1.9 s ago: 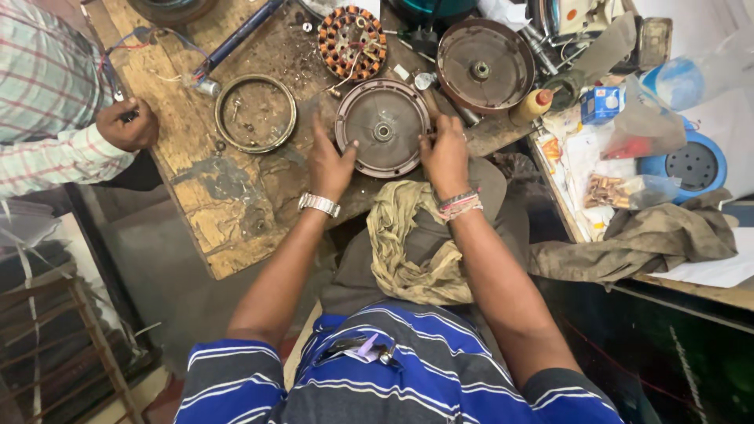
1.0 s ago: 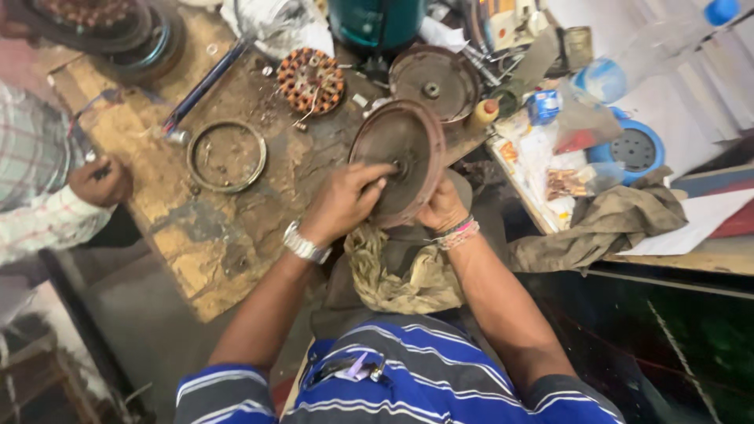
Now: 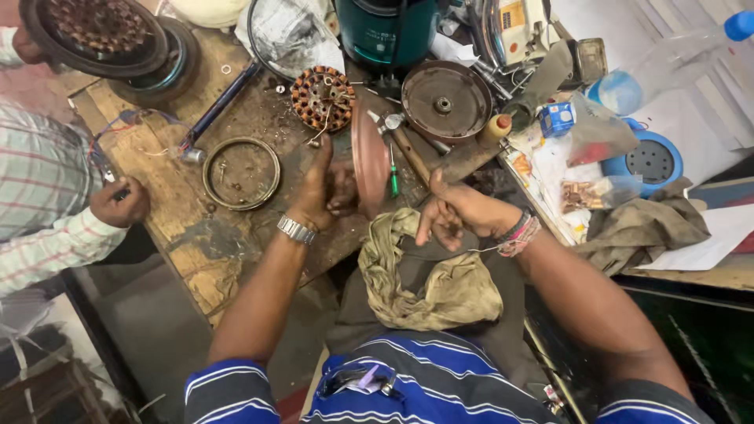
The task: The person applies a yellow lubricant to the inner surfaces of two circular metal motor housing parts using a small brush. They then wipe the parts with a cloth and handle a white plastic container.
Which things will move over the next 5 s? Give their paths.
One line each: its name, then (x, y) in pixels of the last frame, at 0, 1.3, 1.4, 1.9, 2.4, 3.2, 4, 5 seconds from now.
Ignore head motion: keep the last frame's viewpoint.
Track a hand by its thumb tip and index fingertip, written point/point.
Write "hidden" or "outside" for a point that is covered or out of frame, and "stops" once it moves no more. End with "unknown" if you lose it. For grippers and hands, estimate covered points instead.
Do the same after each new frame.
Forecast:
round brown metal motor cover: (370, 163) (388, 159) (388, 159) (389, 155) (400, 152) (322, 179) (332, 177) (332, 177)
beige cloth rag: (412, 289) (412, 289) (412, 289) (412, 289) (412, 289) (412, 289) (418, 232) (424, 244)
left hand: (321, 136)/(335, 181) (339, 137)/(396, 167) (340, 137)/(396, 167) (346, 134)/(398, 162) (365, 137)/(405, 160) (310, 178)/(320, 192) (392, 214)/(411, 209) (374, 235)/(427, 236)
right hand: (437, 173)/(427, 242) (425, 159)/(400, 128) (425, 160)/(401, 127) (414, 161)/(403, 122) (448, 146)/(413, 134) (363, 184)/(358, 160) (434, 254)/(442, 221) (412, 220)/(425, 214)

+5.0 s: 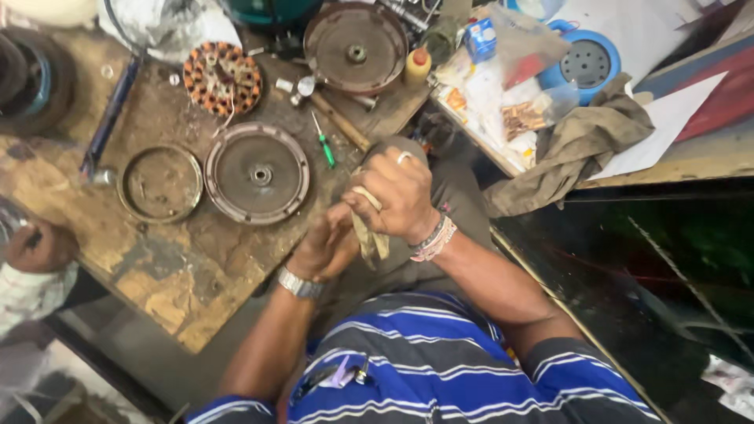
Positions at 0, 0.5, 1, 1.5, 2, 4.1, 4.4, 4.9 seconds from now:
round brown metal motor cover: (258, 173) (258, 173) (258, 173) (258, 173) (258, 167) (359, 39) stops
beige cloth rag: (368, 218) (351, 189) (396, 154) (347, 178) (623, 103) outside stops
left hand: (312, 223)/(377, 203) (327, 190)/(354, 170) (300, 180)/(364, 182) (311, 165)/(334, 162) (256, 195)/(220, 190) unknown
right hand: (343, 199)/(358, 187) (335, 224)/(342, 170) (399, 115)/(384, 129) (333, 212)/(334, 205) (584, 153)/(610, 95) (333, 189)/(325, 174) (331, 185)/(324, 170) (326, 166)/(319, 151)

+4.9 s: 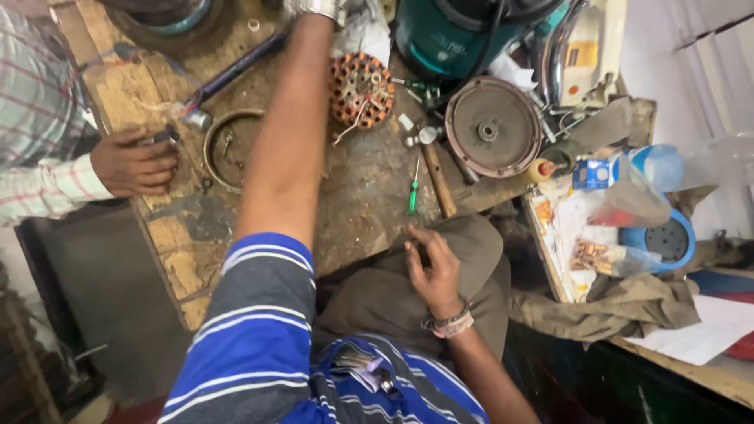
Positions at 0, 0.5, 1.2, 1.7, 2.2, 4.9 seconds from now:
white plastic mixer base: hidden hidden (207, 138) (328, 264) (362, 255) (397, 292)
black power cord: hidden hidden (354, 73) (403, 225) (423, 259) (484, 376)
right hand: (410, 243)/(413, 228) (410, 247)/(418, 228) (401, 270)/(411, 242) (415, 216)/(401, 205) (414, 213)/(406, 198) outside

